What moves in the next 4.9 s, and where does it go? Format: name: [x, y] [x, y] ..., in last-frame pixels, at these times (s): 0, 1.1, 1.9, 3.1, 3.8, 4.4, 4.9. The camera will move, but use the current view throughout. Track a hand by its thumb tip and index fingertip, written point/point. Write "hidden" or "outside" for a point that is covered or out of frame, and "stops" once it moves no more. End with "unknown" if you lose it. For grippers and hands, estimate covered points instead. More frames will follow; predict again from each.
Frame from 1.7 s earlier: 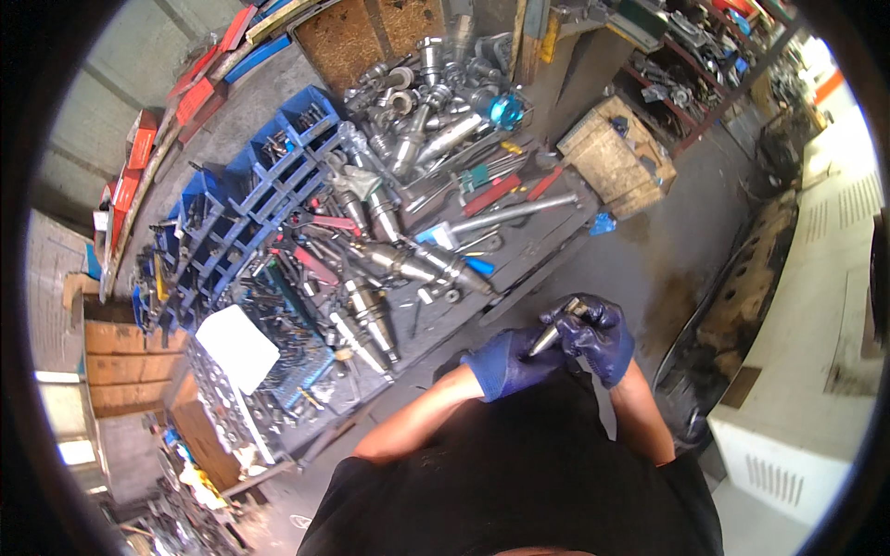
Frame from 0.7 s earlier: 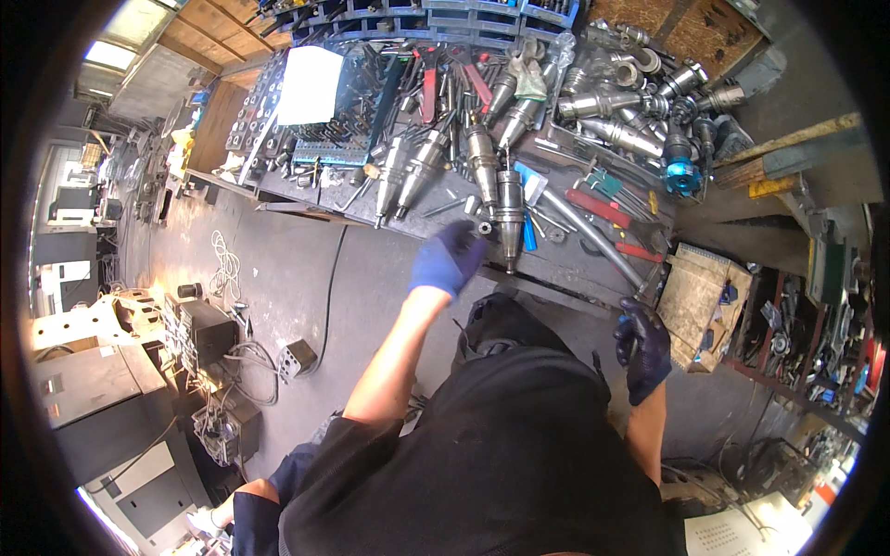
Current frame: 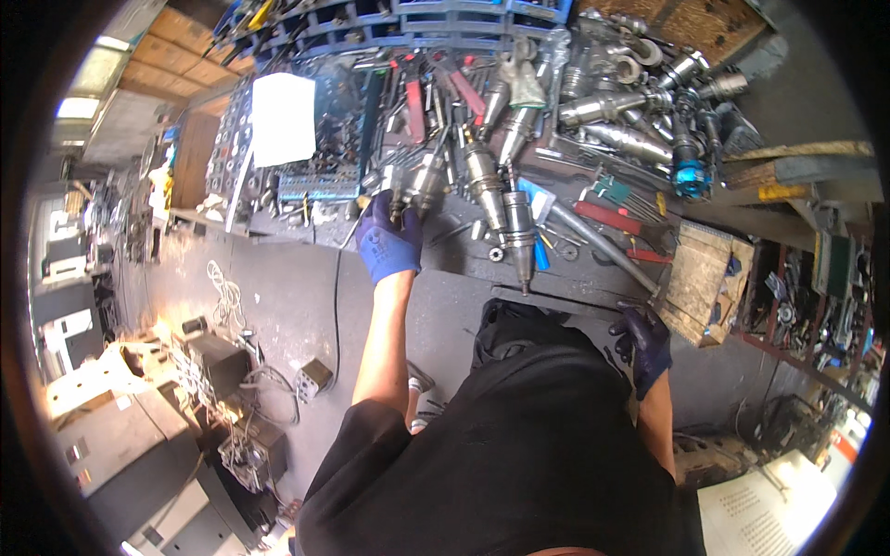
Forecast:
short steel cutter shank: [630, 306] hidden [662, 307] hidden [611, 271] stops
tapered steel tool holder: [601, 107] [613, 104] [614, 282] [555, 294] [565, 345] [577, 331] [578, 333]
left hand: [409, 210]/[390, 193] [567, 124]/[561, 103] [612, 278]/[608, 249] [574, 292]/[560, 271] [569, 346]/[567, 326] [591, 348]/[578, 323] [587, 360]/[585, 330]
right hand: [628, 310]/[621, 307] [646, 333]/[638, 324] [657, 312]/[649, 304] [611, 300]/[606, 276] [588, 325]/[585, 317] [586, 302]/[588, 308] [596, 309]/[593, 308]

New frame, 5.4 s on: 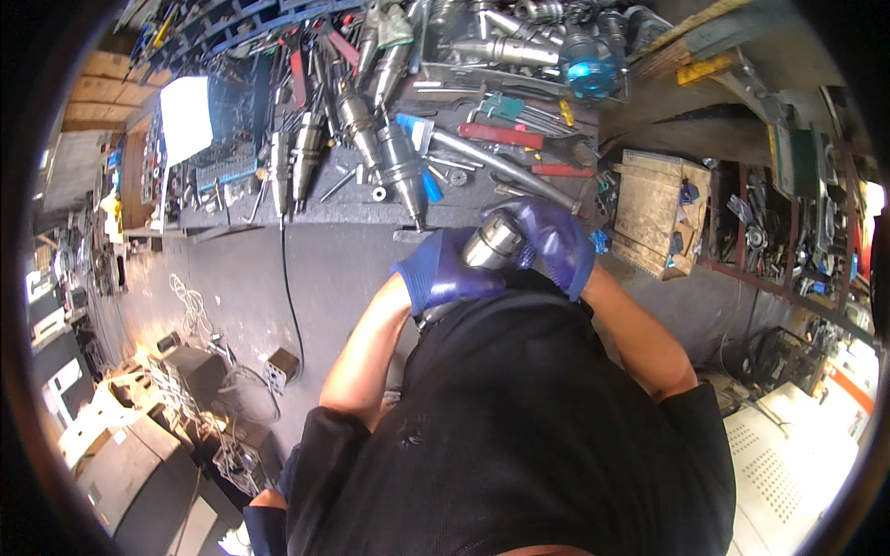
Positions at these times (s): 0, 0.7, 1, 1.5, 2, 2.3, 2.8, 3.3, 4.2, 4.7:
tapered steel tool holder: [481, 253] [866, 311] [860, 244] [832, 215] [826, 206] [833, 220] [845, 227] stops
red-handled collet wrench: [506, 136] [506, 136] [506, 136] [506, 136] [506, 136] [482, 133] [666, 194] [824, 307] [840, 266] [838, 177]
round steel collet nut: [502, 231] [835, 254] hidden hidden hidden hidden [866, 235] [866, 235] [860, 224] [835, 191]
left hand: [494, 289]/[489, 253] [555, 271]/[578, 209] [543, 275]/[555, 231] [535, 301]/[533, 265] [513, 215]/[509, 189] [523, 140]/[522, 138] [558, 133]/[567, 120] [839, 283]/[832, 275] [849, 247]/[857, 225] [836, 231]/[844, 204]

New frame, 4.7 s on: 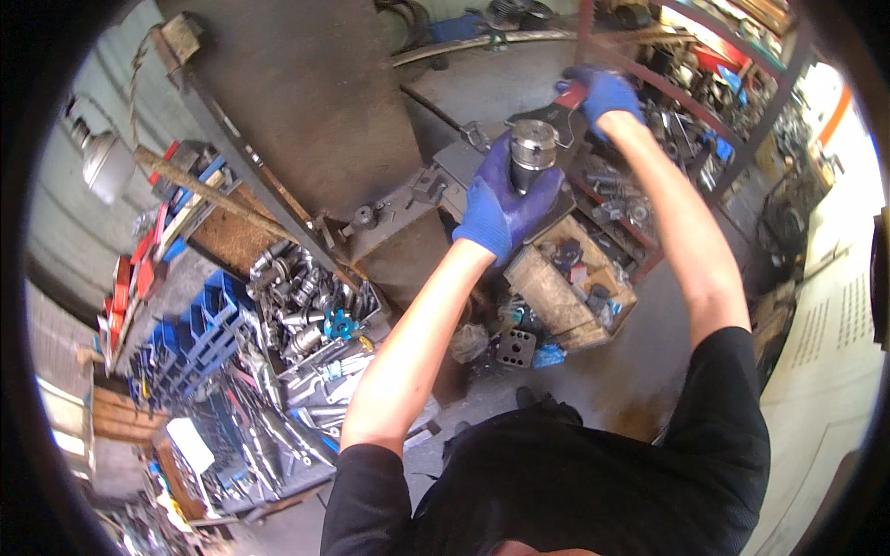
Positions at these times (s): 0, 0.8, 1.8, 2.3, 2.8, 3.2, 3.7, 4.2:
red-handled collet wrench: [567, 99] [492, 123] hidden hidden hidden [474, 140] stops
round steel collet nut: [534, 140] [534, 140] [483, 156] [521, 137] hidden hidden hidden hidden
left hand: [560, 175]/[539, 140] [418, 175]/[424, 175] [485, 205]/[446, 150] [493, 170]/[469, 130] [477, 160]/[437, 139] [438, 165]/[407, 159] [564, 239]/[524, 198] [537, 334]/[517, 313]
right hand: [573, 86]/[572, 74] [519, 116]/[510, 104] [505, 165]/[515, 148] [553, 134]/[540, 104] [573, 122]/[571, 111] [545, 137]/[534, 118] [521, 160]/[530, 134] [529, 129]/[513, 111]

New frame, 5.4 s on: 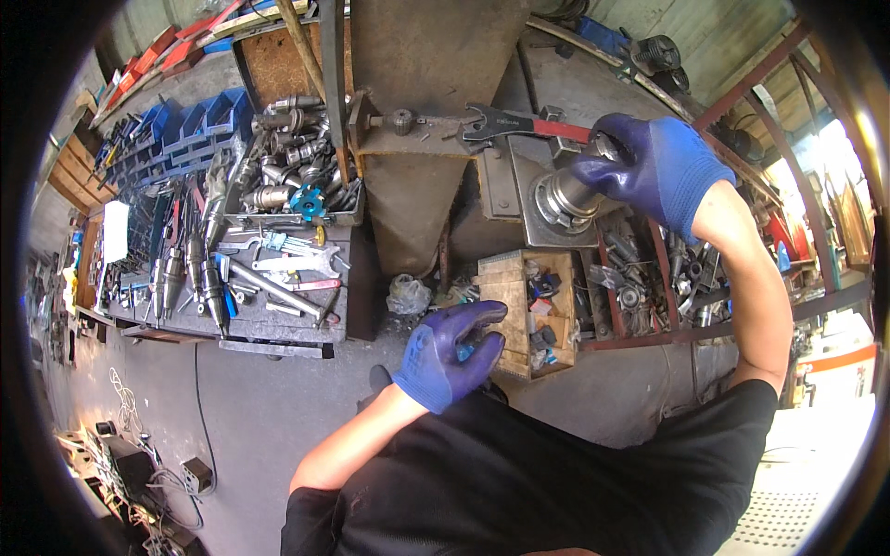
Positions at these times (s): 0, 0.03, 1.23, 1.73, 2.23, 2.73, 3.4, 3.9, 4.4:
round steel collet nut: [604, 150] [604, 149] [611, 162] [601, 166] hidden hidden [386, 331] [269, 390] [199, 382]
bare steel collet wrench: [289, 263] [289, 263] [289, 263] [289, 263] [289, 263] [289, 263] [289, 263] [289, 263] [306, 249]
left hand: [494, 342]/[499, 311] [494, 342]/[499, 311] [631, 165]/[629, 131] [597, 240]/[579, 160] [549, 321]/[544, 269] [495, 354]/[494, 303] [362, 311]/[390, 298] [251, 381]/[265, 372] [205, 378]/[205, 370]
right hand: [585, 168]/[609, 143] [587, 170]/[604, 143] [675, 133]/[671, 94] [606, 164]/[608, 133] [625, 163]/[606, 145] [634, 143]/[621, 121] [381, 338]/[351, 288] [321, 268]/[321, 255] [316, 255]/[322, 243]

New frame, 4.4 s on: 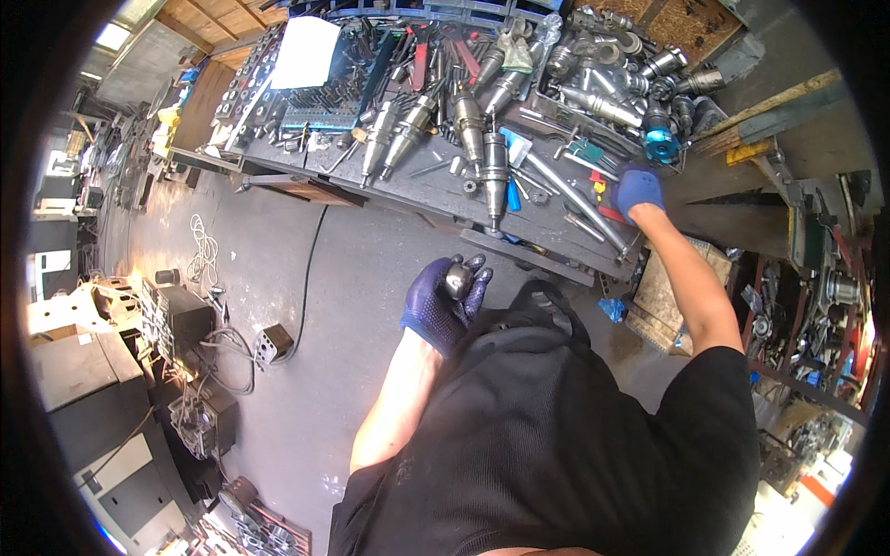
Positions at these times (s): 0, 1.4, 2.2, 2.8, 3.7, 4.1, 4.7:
round steel collet nut: [458, 281] [450, 213] [473, 222] [529, 243] hidden hidden [373, 192]
bare steel collet wrench: [601, 171] [615, 214] [595, 185] hidden hidden hidden hidden
small steel collet: hidden hidden hidden hidden [483, 226] [424, 211] hidden
left hand: [475, 279]/[473, 268] [455, 202]/[468, 196] [464, 199]/[484, 208] [526, 218]/[538, 235] [496, 228]/[478, 223] [438, 213]/[423, 199] [376, 204]/[379, 179]
right hand: [615, 184]/[619, 174] [554, 179]/[531, 194] [596, 192]/[614, 190] [521, 253]/[535, 210] [546, 221]/[543, 217] [461, 209]/[454, 204] [373, 181]/[376, 192]

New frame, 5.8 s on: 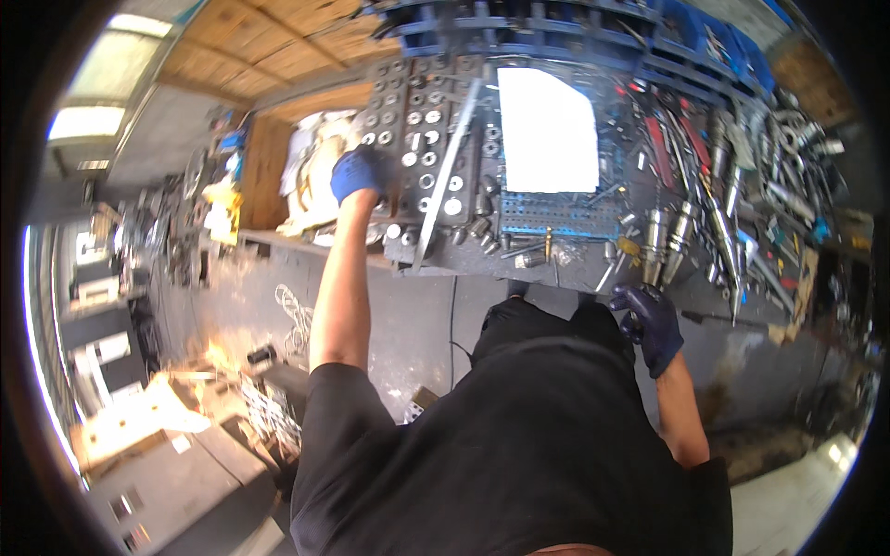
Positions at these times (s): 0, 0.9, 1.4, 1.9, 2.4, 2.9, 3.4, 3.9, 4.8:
short steel cutter shank: hidden hidden hidden hidden hidden [612, 227] [418, 173] [418, 177] [425, 84]
round steel collet nut: hidden [588, 297] [607, 316] [532, 313] [513, 323] [426, 274] [383, 286] [384, 273] [371, 280]
left hand: [389, 156]/[375, 164] [584, 322]/[604, 281] [621, 344]/[633, 303] [549, 324]/[534, 293] [532, 331]/[509, 307] [444, 285]/[427, 259] [398, 295]/[391, 271] [396, 278]/[386, 256] [382, 280]/[379, 270]
right hand: [632, 288]/[618, 291] [572, 308]/[590, 278] [609, 318]/[605, 306] [769, 309]/[773, 295] [767, 301]/[770, 297] [639, 227]/[646, 197] [439, 171]/[433, 156] [438, 182]/[432, 170] [446, 70]/[445, 56]

